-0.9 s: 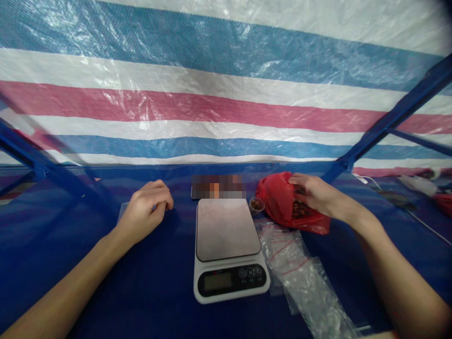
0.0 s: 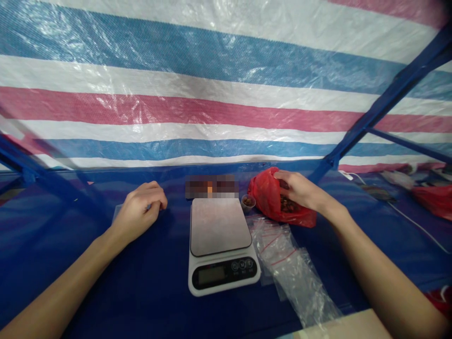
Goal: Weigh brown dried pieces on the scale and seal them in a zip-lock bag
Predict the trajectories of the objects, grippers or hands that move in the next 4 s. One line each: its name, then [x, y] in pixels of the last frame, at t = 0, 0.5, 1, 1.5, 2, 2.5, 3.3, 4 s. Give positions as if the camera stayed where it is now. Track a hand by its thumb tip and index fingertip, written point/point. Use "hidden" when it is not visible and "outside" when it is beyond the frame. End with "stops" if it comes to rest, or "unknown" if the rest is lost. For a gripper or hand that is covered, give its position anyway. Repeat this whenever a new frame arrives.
right hand: [277, 188]/[272, 188] [286, 182]/[280, 187] [262, 185]/[255, 184] [250, 197]/[242, 196] [252, 197]/[245, 196] [252, 195]/[244, 195] [253, 198]/[249, 201] [251, 198]/[246, 200]

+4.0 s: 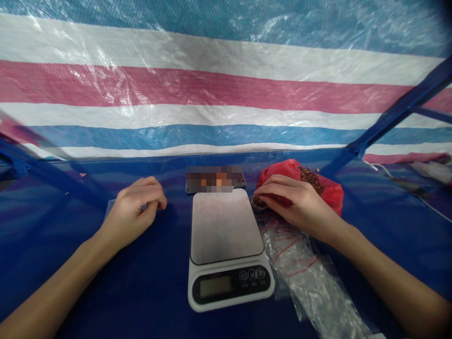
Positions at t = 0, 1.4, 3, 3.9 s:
right hand: [262, 195]/[256, 197] [263, 200]/[263, 205] unknown

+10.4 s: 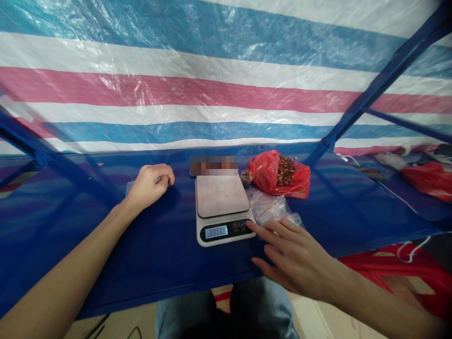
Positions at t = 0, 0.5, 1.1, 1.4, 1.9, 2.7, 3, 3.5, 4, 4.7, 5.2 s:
small clear plastic cup: [246, 178] [246, 178] [246, 170] [225, 184] stops
small clear zip-lock bag: [131, 188] [131, 188] [131, 188] [131, 188] [131, 188] [148, 184] [156, 183] [163, 180] stops
left hand: [165, 176]/[171, 186] [164, 177]/[170, 186] [164, 177]/[170, 186] [163, 176]/[169, 186] [136, 165]/[144, 172] [155, 194]/[150, 177] [163, 190]/[162, 177] [168, 175]/[172, 165] [170, 173]/[173, 169] [166, 174]/[172, 170] [166, 173]/[173, 171]
right hand: [252, 260]/[268, 259] [265, 206]/[262, 207] [244, 172]/[242, 151] [224, 188]/[214, 162] [260, 140]/[258, 135] [259, 152]/[251, 148] [255, 157]/[245, 154] [285, 162]/[279, 162] [283, 164]/[280, 166] [281, 153]/[277, 159] [224, 177]/[221, 186]

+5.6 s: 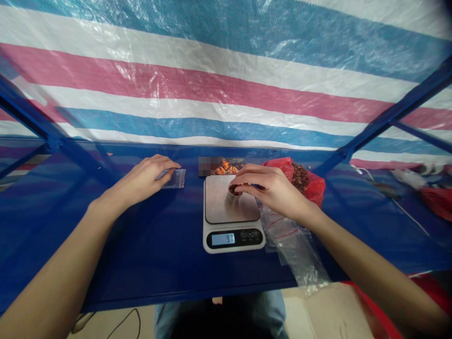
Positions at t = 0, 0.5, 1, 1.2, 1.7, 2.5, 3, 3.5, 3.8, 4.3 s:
small clear plastic cup: [234, 192] [234, 192] [234, 192] [234, 192] [234, 192] [234, 192] [236, 193] [237, 192] [239, 190] [237, 177]
small clear zip-lock bag: [172, 179] [172, 179] [171, 172] [172, 164] [216, 139] [183, 165] [198, 179] [199, 182] [197, 179] [194, 181]
left hand: [175, 172]/[182, 169] [184, 191]/[183, 174] [176, 176]/[180, 172] [180, 166]/[182, 168] [230, 147]/[221, 150] [186, 164]/[189, 160] [207, 184]/[209, 167] [210, 180]/[211, 181] [204, 183]/[205, 178] [203, 179]/[205, 181]
right hand: [236, 187]/[230, 190] [263, 167]/[254, 167] [273, 168]/[259, 168] [279, 161]/[264, 161] [228, 146]/[221, 147] [245, 206]/[247, 165] [234, 202]/[235, 172] [233, 199]/[233, 185] [236, 196]/[235, 181] [234, 187]/[231, 168]

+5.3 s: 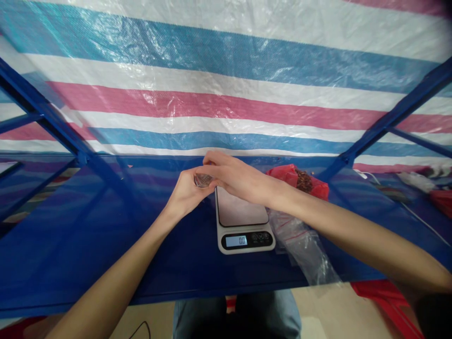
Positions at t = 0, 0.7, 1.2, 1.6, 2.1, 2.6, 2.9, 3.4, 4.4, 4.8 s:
small clear plastic cup: [206, 176] [258, 169] [267, 189] [268, 194] [267, 193] stops
small clear zip-lock bag: [201, 182] [200, 183] [200, 187] [190, 179] [188, 177] [183, 168] [201, 181] [213, 169] [239, 132] [238, 134]
left hand: [220, 184]/[215, 181] [217, 176]/[215, 174] [213, 176]/[210, 173] [208, 166]/[203, 162] [205, 162]/[203, 162] [202, 168]/[199, 167] [218, 184]/[215, 182] [238, 165]/[235, 159] [246, 110]/[241, 128] [235, 110]/[231, 124]
right hand: [214, 177]/[202, 185] [258, 166]/[262, 165] [266, 192]/[265, 195] [266, 197]/[262, 195] [216, 194]/[215, 195] [202, 207]/[204, 211] [202, 169]/[206, 172] [220, 151]/[220, 157] [246, 114]/[251, 129] [244, 117]/[245, 128]

